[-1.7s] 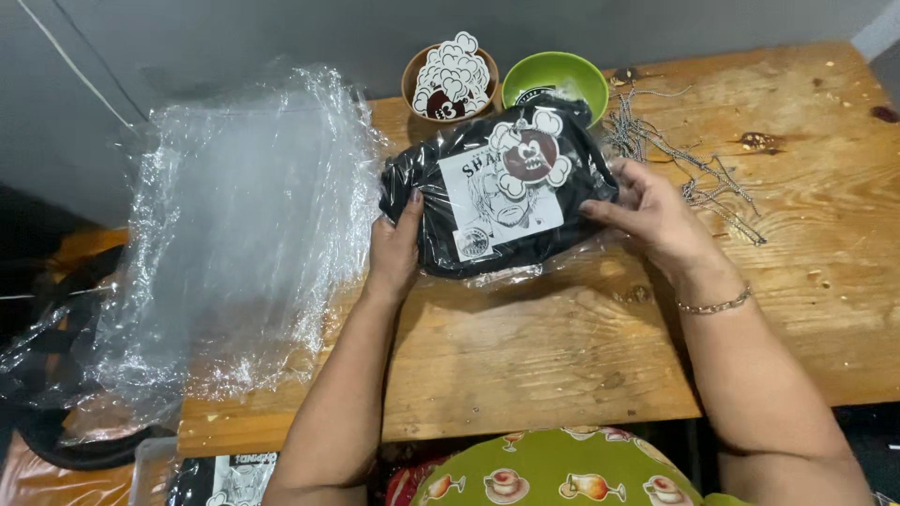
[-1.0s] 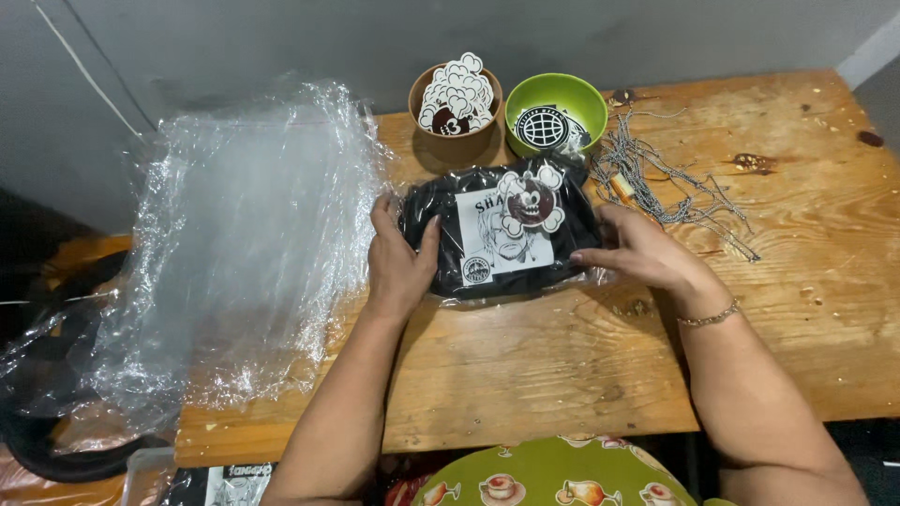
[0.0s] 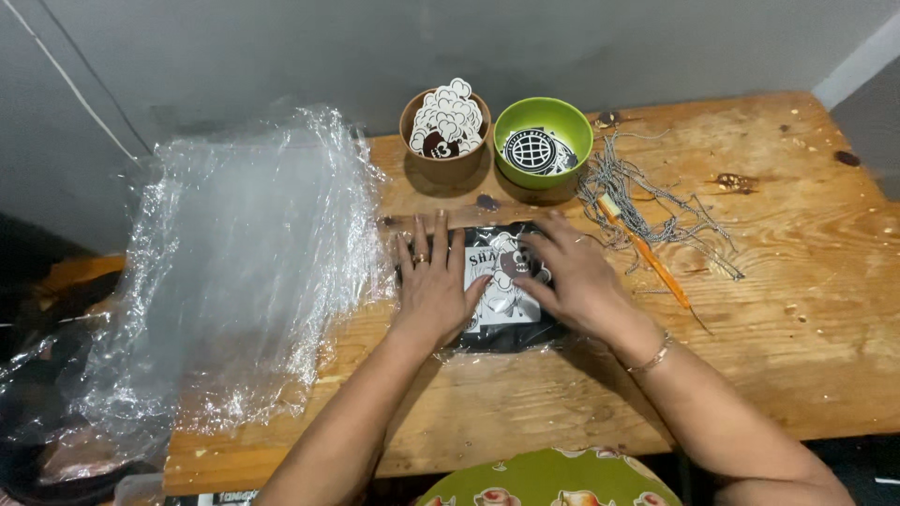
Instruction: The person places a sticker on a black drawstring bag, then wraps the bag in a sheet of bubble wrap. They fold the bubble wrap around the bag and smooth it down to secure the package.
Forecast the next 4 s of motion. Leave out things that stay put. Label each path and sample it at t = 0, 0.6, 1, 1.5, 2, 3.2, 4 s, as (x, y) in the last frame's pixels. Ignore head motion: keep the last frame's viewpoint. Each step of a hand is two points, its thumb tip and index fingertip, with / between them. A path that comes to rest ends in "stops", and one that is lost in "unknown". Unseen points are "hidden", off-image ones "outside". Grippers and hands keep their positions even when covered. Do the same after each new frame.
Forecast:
left hand: (492, 274)/(461, 234) (504, 266)/(472, 225) (516, 280)/(496, 227) (511, 292)/(497, 230) (515, 294)/(497, 229) (480, 257)/(457, 219) (507, 272)/(483, 226)
right hand: (513, 282)/(522, 242) (498, 281)/(505, 231) (503, 276)/(506, 229) (470, 287)/(480, 237) (494, 276)/(505, 231) (503, 258)/(514, 222) (506, 265)/(526, 223)

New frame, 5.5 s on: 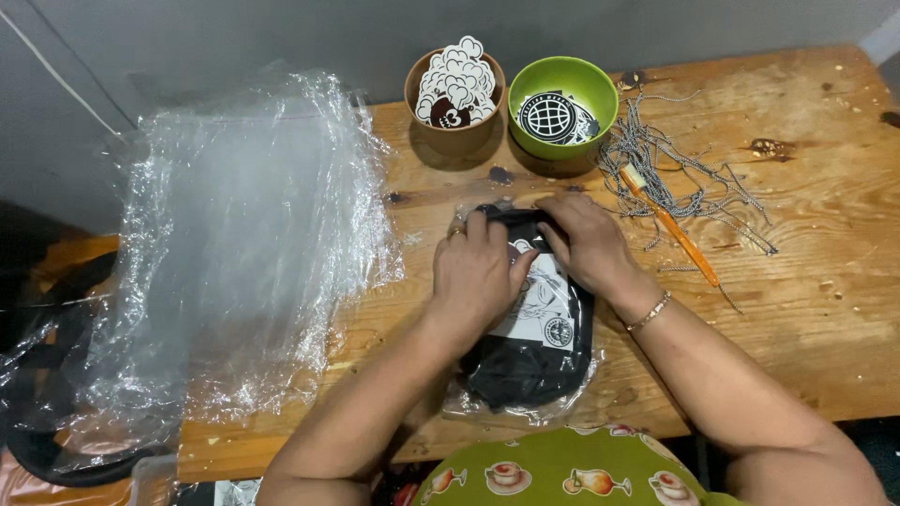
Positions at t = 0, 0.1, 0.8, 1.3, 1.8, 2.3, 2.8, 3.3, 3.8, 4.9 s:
black bag in clear plastic wrap with stickers: (526, 309) (526, 309) (524, 297) (525, 291) (510, 282) (520, 271) (514, 276) (512, 276) (510, 275) (504, 272)
left hand: (537, 260)/(495, 238) (526, 251)/(512, 207) (497, 252)/(467, 206) (505, 244)/(490, 202) (513, 249)/(508, 212) (520, 259)/(473, 259) (532, 288)/(526, 223) (544, 278)/(527, 223) (544, 279)/(525, 222) (525, 268)/(495, 198)
right hand: (538, 227)/(535, 203) (542, 221)/(543, 193) (540, 246)/(547, 202) (517, 274)/(522, 225) (500, 306)/(519, 242) (589, 234)/(616, 206) (513, 294)/(519, 233) (557, 248)/(587, 206) (547, 260)/(556, 214) (564, 236)/(566, 197)

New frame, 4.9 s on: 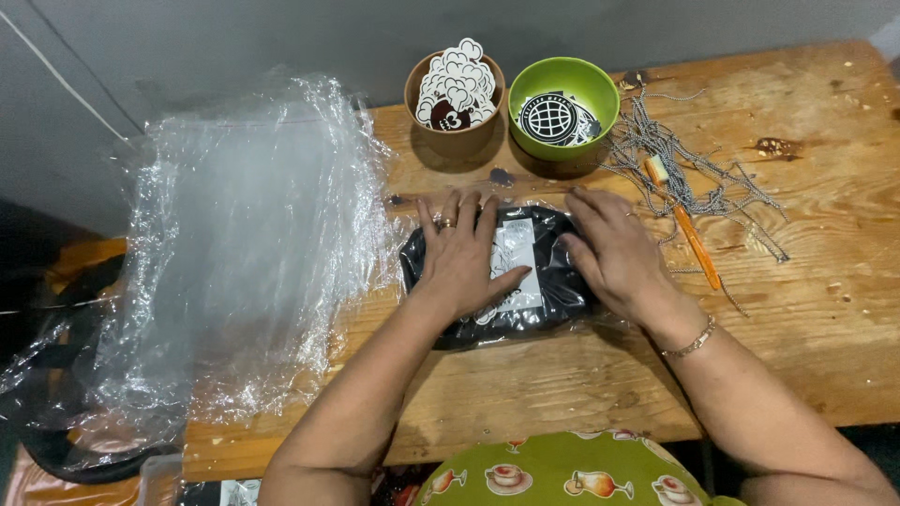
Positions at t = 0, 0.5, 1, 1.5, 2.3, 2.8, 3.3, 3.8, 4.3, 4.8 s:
black bag in clear plastic wrap with stickers: (503, 274) (497, 262) (496, 263) (496, 263) (521, 281) (512, 281) stops
left hand: (525, 270)/(495, 200) (538, 274)/(516, 226) (535, 274)/(516, 225) (538, 276)/(515, 225) (530, 255)/(495, 213) (500, 231)/(464, 190) (529, 265)/(501, 217) (521, 258)/(495, 212) (539, 274)/(509, 231) (541, 302)/(494, 256)
right hand: (564, 238)/(567, 198) (550, 249)/(567, 202) (544, 263)/(553, 211) (549, 256)/(573, 206) (554, 256)/(570, 220) (548, 264)/(571, 267) (530, 246)/(537, 200) (536, 238)/(546, 196) (534, 278)/(523, 229) (520, 295)/(519, 246)

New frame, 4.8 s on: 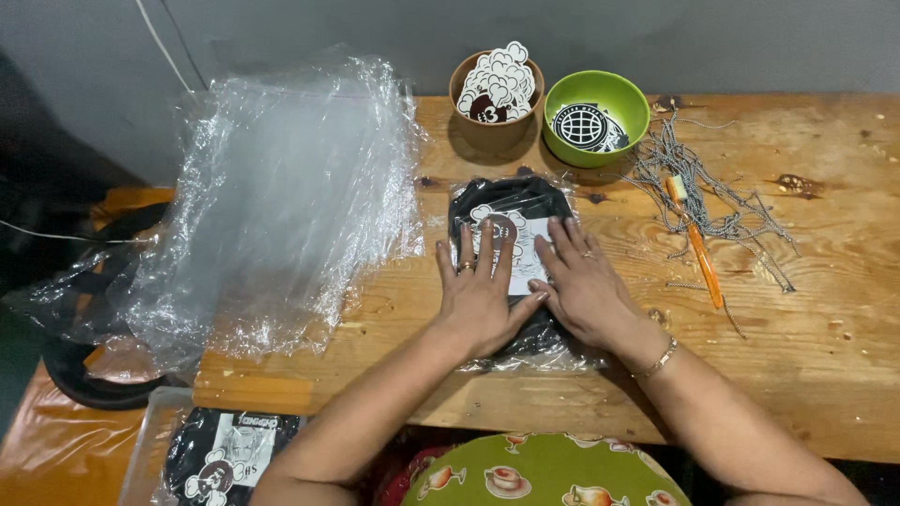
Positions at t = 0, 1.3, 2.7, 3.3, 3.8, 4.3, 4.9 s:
black bag in clear plastic wrap with stickers: (517, 270) (521, 265) (528, 217) (540, 267) (537, 263) (540, 261) (551, 259)
left hand: (547, 290)/(510, 244) (490, 237)/(449, 210) (486, 189)/(475, 154) (488, 193)/(476, 188) (471, 188)/(463, 196) (467, 188)/(463, 193) (494, 231)/(463, 208)
right hand: (528, 287)/(535, 242) (565, 249)/(598, 201) (575, 228)/(580, 219) (578, 250)/(587, 239) (612, 268)/(612, 268) (623, 276)/(651, 285) (629, 224)/(625, 213)

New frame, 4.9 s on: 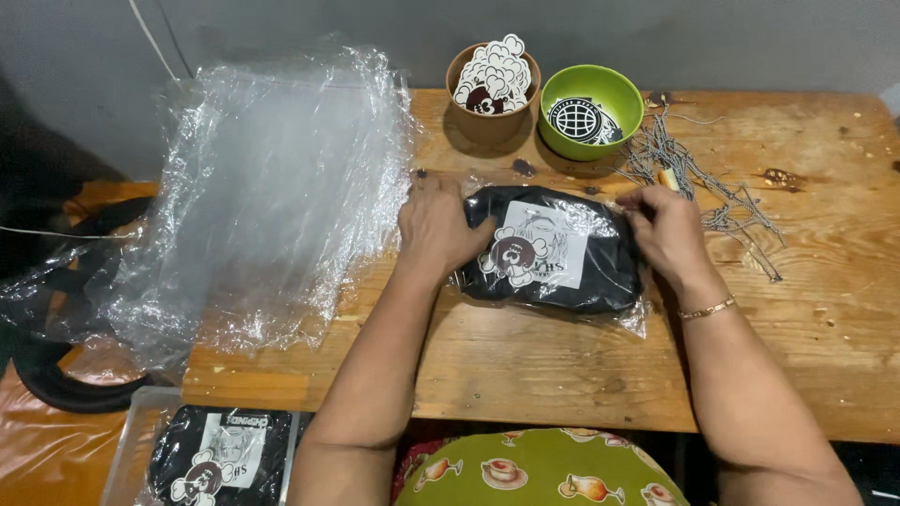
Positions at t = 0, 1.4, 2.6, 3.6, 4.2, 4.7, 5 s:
left hand: (490, 222)/(458, 200) (560, 256)/(543, 211) (524, 204)/(452, 173) (550, 231)/(525, 193) (549, 232)/(524, 191) (538, 231)/(521, 194) (531, 234)/(504, 195)
right hand: (621, 216)/(617, 205) (559, 234)/(575, 199) (577, 217)/(600, 185) (586, 213)/(606, 173) (545, 249)/(571, 206) (546, 241)/(575, 202) (558, 230)/(606, 193)

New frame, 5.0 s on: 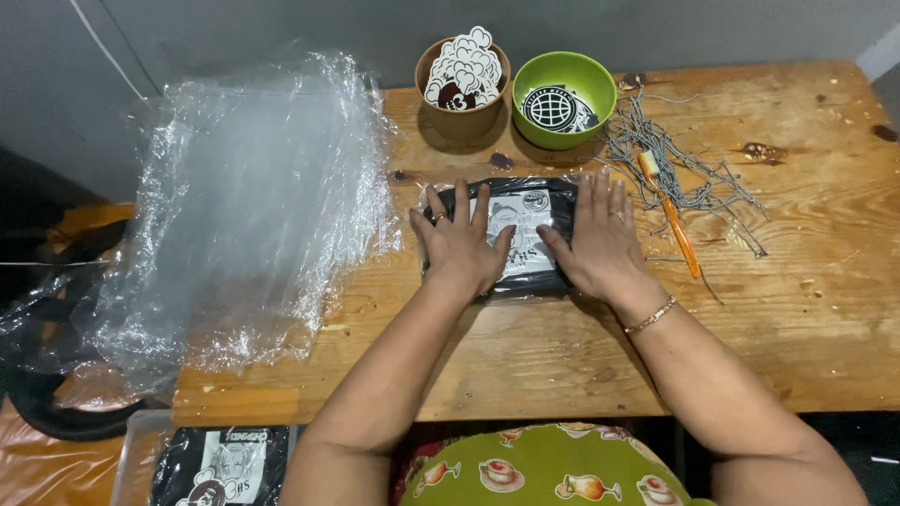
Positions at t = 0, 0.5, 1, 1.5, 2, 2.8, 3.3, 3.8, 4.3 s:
black bag in clear plastic wrap with stickers: (515, 238) (526, 283) (540, 270) (542, 271) (542, 272) (536, 242) (539, 252) (527, 252) (532, 253)
left hand: (512, 229)/(484, 192) (524, 229)/(500, 214) (528, 216)/(468, 187) (526, 239)/(518, 200) (526, 238)/(517, 200) (501, 221)/(465, 210) (527, 223)/(486, 198) (519, 220)/(508, 187) (523, 243)/(507, 204)
right hand: (539, 223)/(585, 182) (579, 228)/(620, 219) (573, 199)/(583, 159) (542, 219)/(560, 179) (544, 215)/(565, 174) (584, 258)/(613, 216) (611, 232)/(624, 199) (537, 219)/(542, 178) (572, 210)/(600, 168)

